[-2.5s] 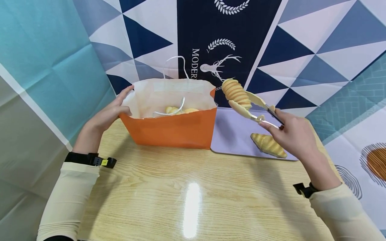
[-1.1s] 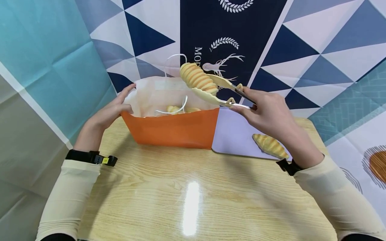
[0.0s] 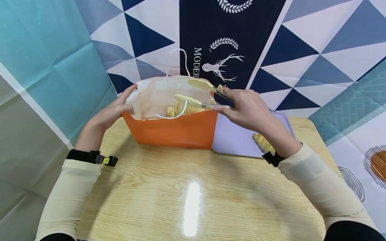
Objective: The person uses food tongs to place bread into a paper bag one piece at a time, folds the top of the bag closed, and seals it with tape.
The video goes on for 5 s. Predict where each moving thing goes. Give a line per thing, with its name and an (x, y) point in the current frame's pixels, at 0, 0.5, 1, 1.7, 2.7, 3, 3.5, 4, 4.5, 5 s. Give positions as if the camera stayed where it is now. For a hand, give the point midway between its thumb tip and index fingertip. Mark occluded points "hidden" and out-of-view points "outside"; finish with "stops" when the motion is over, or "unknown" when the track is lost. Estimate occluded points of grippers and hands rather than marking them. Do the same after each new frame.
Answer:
cream food tongs: (211, 98) (234, 95) (271, 106) (287, 132) (287, 151) (286, 152) (285, 152) (281, 140) (277, 122) (268, 105)
striped croissant: (262, 143) (262, 143) (262, 143) (262, 143) (262, 143) (277, 145) (275, 144) (270, 132) (264, 112) (248, 93)
right hand: (222, 100) (246, 100) (282, 111) (298, 139) (300, 154) (299, 156) (298, 154) (295, 143) (292, 126) (281, 109)

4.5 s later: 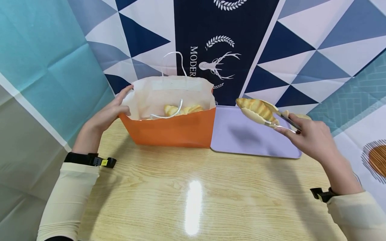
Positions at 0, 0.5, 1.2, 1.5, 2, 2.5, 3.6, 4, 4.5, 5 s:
cream food tongs: (274, 119) (264, 103) (226, 92) (215, 92) (203, 92) (194, 93) (215, 89) (257, 90) (303, 104) (318, 121)
striped croissant: (257, 109) (241, 91) (203, 85) (192, 85) (182, 86) (175, 89) hidden hidden hidden hidden
right hand: (289, 123) (278, 106) (238, 97) (228, 95) (216, 92) (210, 94) (230, 91) (273, 94) (316, 109) (331, 127)

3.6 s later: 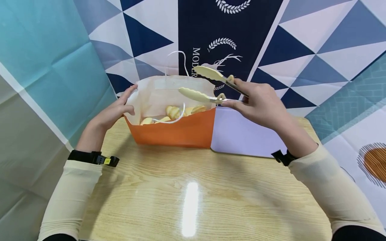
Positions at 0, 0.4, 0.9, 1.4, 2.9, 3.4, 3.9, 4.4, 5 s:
cream food tongs: (220, 90) (260, 92) (302, 107) (317, 123) (315, 144) (312, 146) (312, 147) (313, 151) (313, 151)
left hand: (142, 97) (142, 97) (141, 97) (140, 96) (141, 97) (140, 96) (141, 89) (128, 100) (145, 123)
right hand: (232, 92) (274, 96) (315, 112) (329, 130) (327, 152) (322, 156) (320, 159) unknown

